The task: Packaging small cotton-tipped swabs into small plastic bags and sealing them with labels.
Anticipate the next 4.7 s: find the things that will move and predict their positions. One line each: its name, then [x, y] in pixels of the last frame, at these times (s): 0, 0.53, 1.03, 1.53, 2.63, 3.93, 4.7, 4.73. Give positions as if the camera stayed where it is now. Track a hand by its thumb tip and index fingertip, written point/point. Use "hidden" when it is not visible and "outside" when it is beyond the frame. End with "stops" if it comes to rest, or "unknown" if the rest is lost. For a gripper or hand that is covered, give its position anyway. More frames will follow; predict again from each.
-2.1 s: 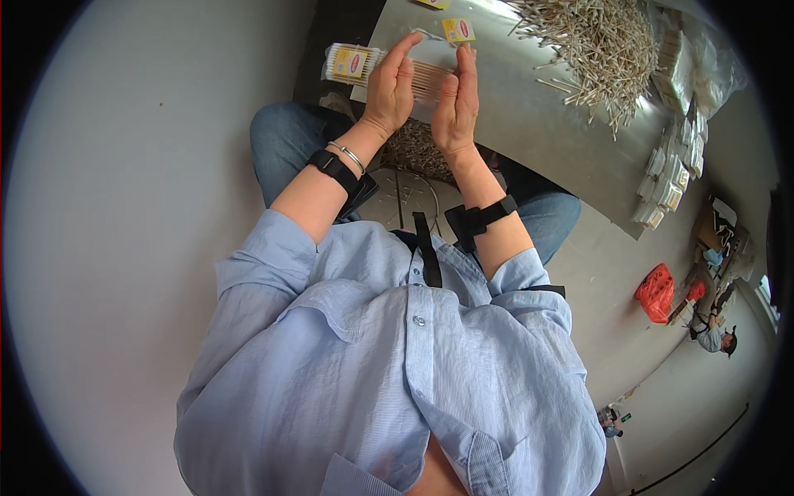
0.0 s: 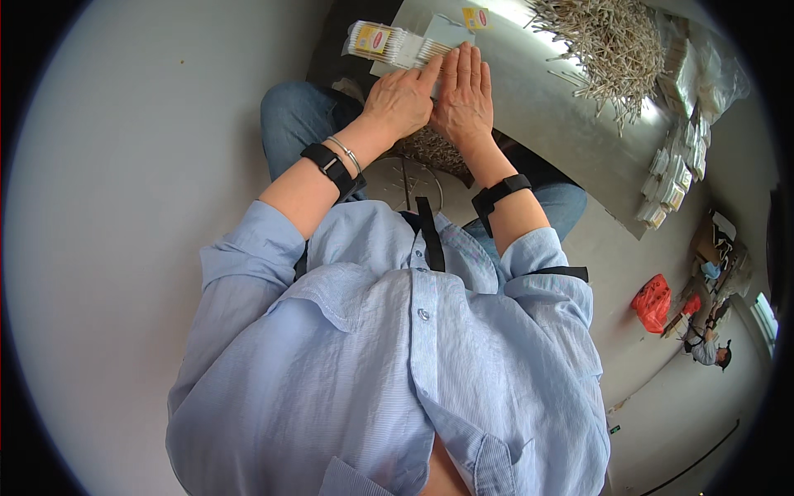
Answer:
left hand: [423, 95]/[436, 59] [422, 95]/[436, 53] [423, 96]/[438, 54] [423, 97]/[437, 48] [424, 82]/[436, 40] [432, 44]/[439, 23] stops

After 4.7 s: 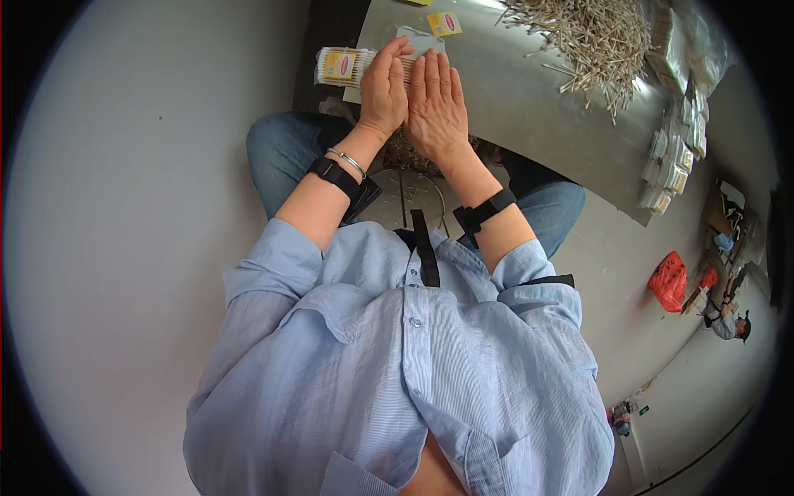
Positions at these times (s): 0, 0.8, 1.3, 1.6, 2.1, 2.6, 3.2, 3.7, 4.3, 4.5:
small clear plastic bag with yellow label: [340, 66] [340, 66] [340, 66] [340, 66] [340, 67] [342, 69] [351, 70] [354, 67] [362, 70] [363, 69]
bunch of aligned cotton swabs: [409, 71] [402, 76] [403, 78] [399, 77] hidden hidden [372, 72] [382, 72] [367, 70] hidden
left hand: [398, 58]/[406, 41] [385, 55]/[401, 38] [393, 57]/[407, 46] [391, 55]/[404, 44] [315, 49]/[320, 38] [323, 49]/[339, 41] [331, 52]/[340, 44] [334, 52]/[338, 40] [338, 55]/[346, 42] [344, 55]/[347, 42]

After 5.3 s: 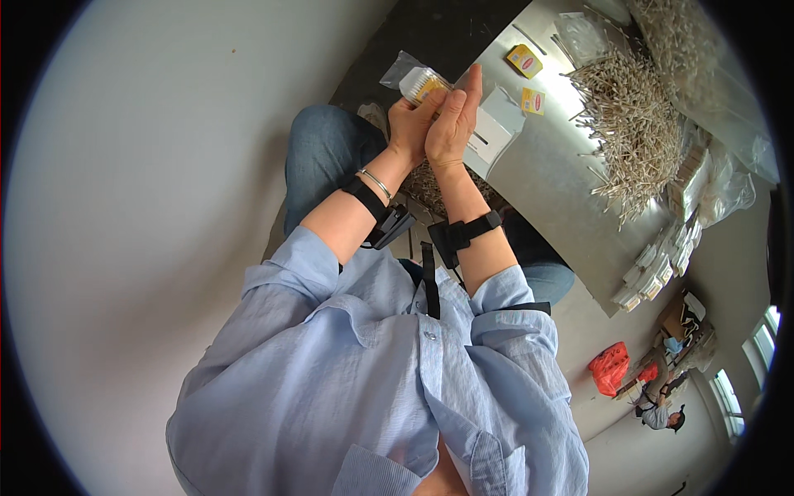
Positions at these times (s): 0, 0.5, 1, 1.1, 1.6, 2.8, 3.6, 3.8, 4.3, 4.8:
small clear plastic bag with yellow label: [422, 86] [427, 89] [428, 88] [425, 88] [429, 91] [400, 144] [410, 393] [415, 389] [423, 393] [422, 394]
left hand: [442, 93]/[443, 95] [439, 81]/[443, 79] [445, 89]/[450, 79] [448, 93]/[448, 78] [440, 80]/[447, 75] [453, 129]/[488, 102] [354, 384]/[427, 380] [360, 398]/[431, 395] [365, 403]/[438, 403] [367, 370]/[432, 379]

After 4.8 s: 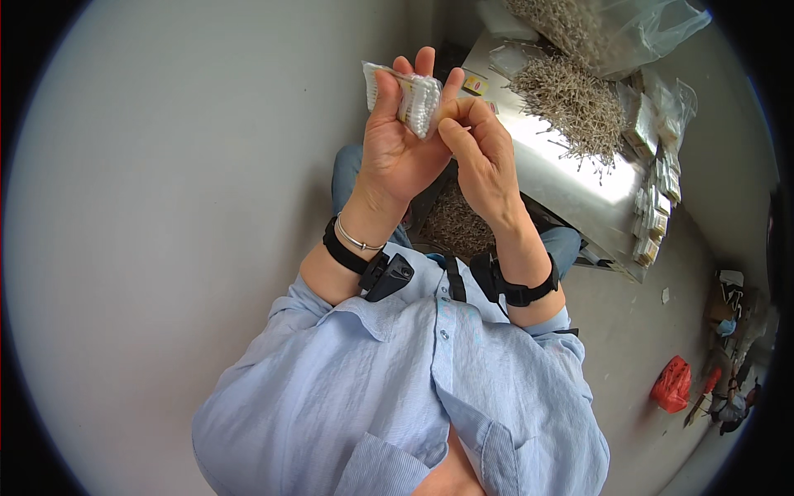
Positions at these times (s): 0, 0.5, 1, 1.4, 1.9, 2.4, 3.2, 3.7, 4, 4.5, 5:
small clear plastic bag with yellow label: [404, 97] [402, 91] [404, 93] [420, 90] [456, 138] [463, 133] [503, 159] [495, 157] [497, 157] [496, 150] [504, 155]
left hand: [376, 75]/[399, 64] [368, 71]/[391, 58] [366, 74]/[390, 62] [389, 80]/[450, 69] [453, 150]/[459, 121] [459, 153]/[464, 137] [505, 152]/[504, 156] [495, 141]/[497, 152] [500, 148]/[497, 152] [498, 142]/[497, 146] [507, 150]/[504, 152]
right hand: [442, 117]/[441, 119] [454, 105]/[452, 97] [434, 113]/[445, 114] [440, 115]/[453, 116] [482, 158]/[477, 139] [470, 153]/[480, 142] [508, 156]/[508, 157] [504, 156]/[500, 155] [504, 153]/[501, 152] [504, 149]/[502, 149] [507, 156]/[504, 155]

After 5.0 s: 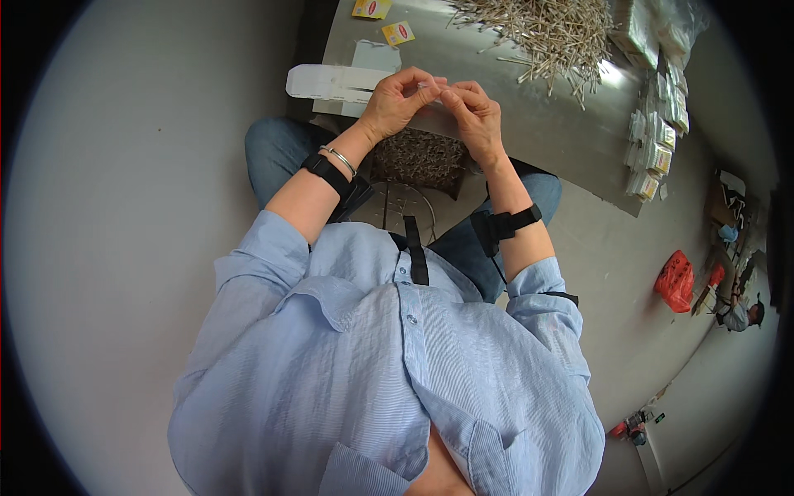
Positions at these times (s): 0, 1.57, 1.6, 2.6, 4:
right hand: [442, 96]/[438, 92] [439, 99]/[439, 93] [441, 99]/[441, 92] [455, 102]/[450, 93] [458, 96]/[449, 80]

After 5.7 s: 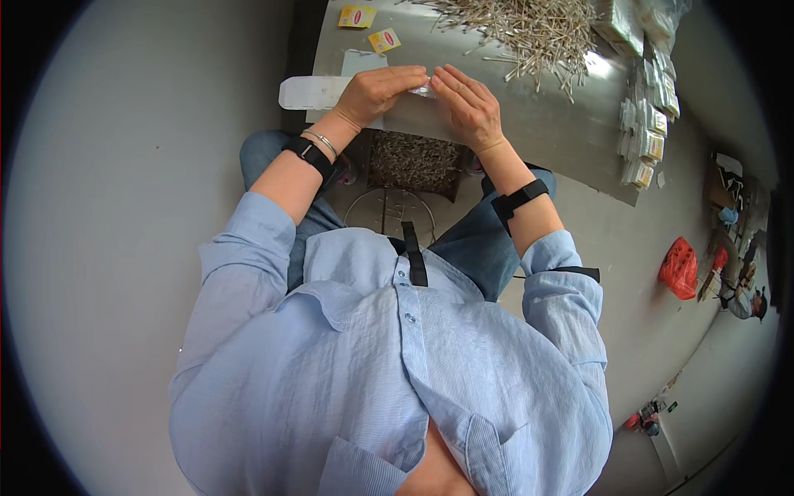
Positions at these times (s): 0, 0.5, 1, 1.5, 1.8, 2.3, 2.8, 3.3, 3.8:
small clear plastic bag with yellow label: [424, 89] [427, 92] [429, 87] [431, 86] [431, 80] [435, 111] [435, 163] [435, 180] [465, 148]
left hand: [405, 89]/[425, 79] [415, 96]/[424, 86] [425, 84]/[426, 82] [424, 76]/[430, 75] [429, 74]/[433, 68] [428, 83]/[432, 83] [416, 102]/[432, 107] [422, 116]/[436, 119] [404, 111]/[437, 89]
right hand: [448, 95]/[432, 80] [443, 100]/[433, 87] [438, 89]/[436, 82] [442, 80]/[434, 79] [442, 77]/[443, 66] [463, 90]/[465, 87] [479, 120]/[473, 117] [464, 129]/[461, 131] [512, 110]/[489, 111]

